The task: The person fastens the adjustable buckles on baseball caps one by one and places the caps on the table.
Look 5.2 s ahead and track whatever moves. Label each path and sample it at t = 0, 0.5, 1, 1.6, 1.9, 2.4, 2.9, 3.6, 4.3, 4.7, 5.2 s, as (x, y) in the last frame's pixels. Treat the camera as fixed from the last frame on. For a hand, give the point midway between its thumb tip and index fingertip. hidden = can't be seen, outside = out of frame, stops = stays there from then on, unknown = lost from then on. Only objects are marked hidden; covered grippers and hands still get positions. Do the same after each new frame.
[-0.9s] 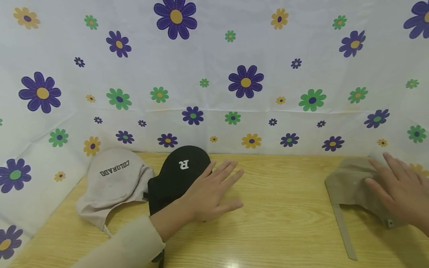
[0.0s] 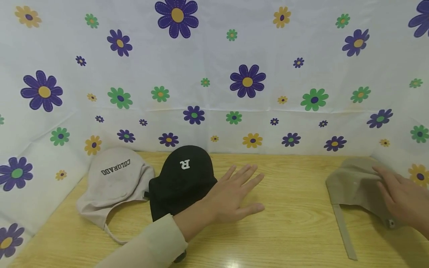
khaki baseball cap with dark lettering: (363, 188) (364, 188) (362, 188) (358, 191) (356, 190) (351, 191) (344, 191) (336, 192) (331, 191) (326, 191) (321, 191)
left hand: (253, 186) (257, 187) (260, 188) (264, 194) (263, 193) (267, 198) unknown
right hand: (357, 170) (360, 175) (355, 175) (351, 177) (347, 176) (341, 178) (333, 177) (324, 178) (317, 179) (311, 180) (305, 182)

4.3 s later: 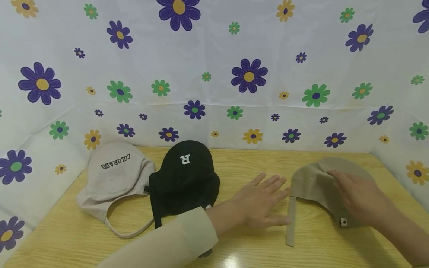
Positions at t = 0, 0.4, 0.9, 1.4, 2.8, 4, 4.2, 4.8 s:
khaki baseball cap with dark lettering: (330, 187) (326, 187) (321, 186) (318, 186) (300, 184) (279, 181) (276, 180) (270, 179)
left hand: (279, 199) (282, 202) (289, 206) (291, 207) unknown
right hand: (317, 175) (311, 176) (305, 177) (301, 178) (301, 183) (295, 191) (290, 193) (275, 198)

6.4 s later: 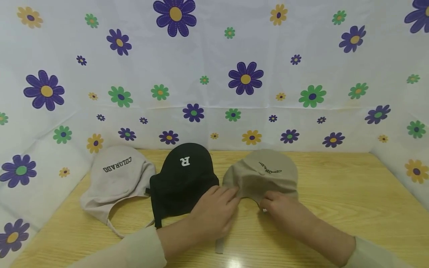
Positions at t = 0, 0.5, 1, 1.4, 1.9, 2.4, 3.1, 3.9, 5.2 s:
left hand: (230, 199) (225, 221) (224, 227) (225, 229) (232, 222) (231, 213) (232, 206) (236, 208) (236, 208)

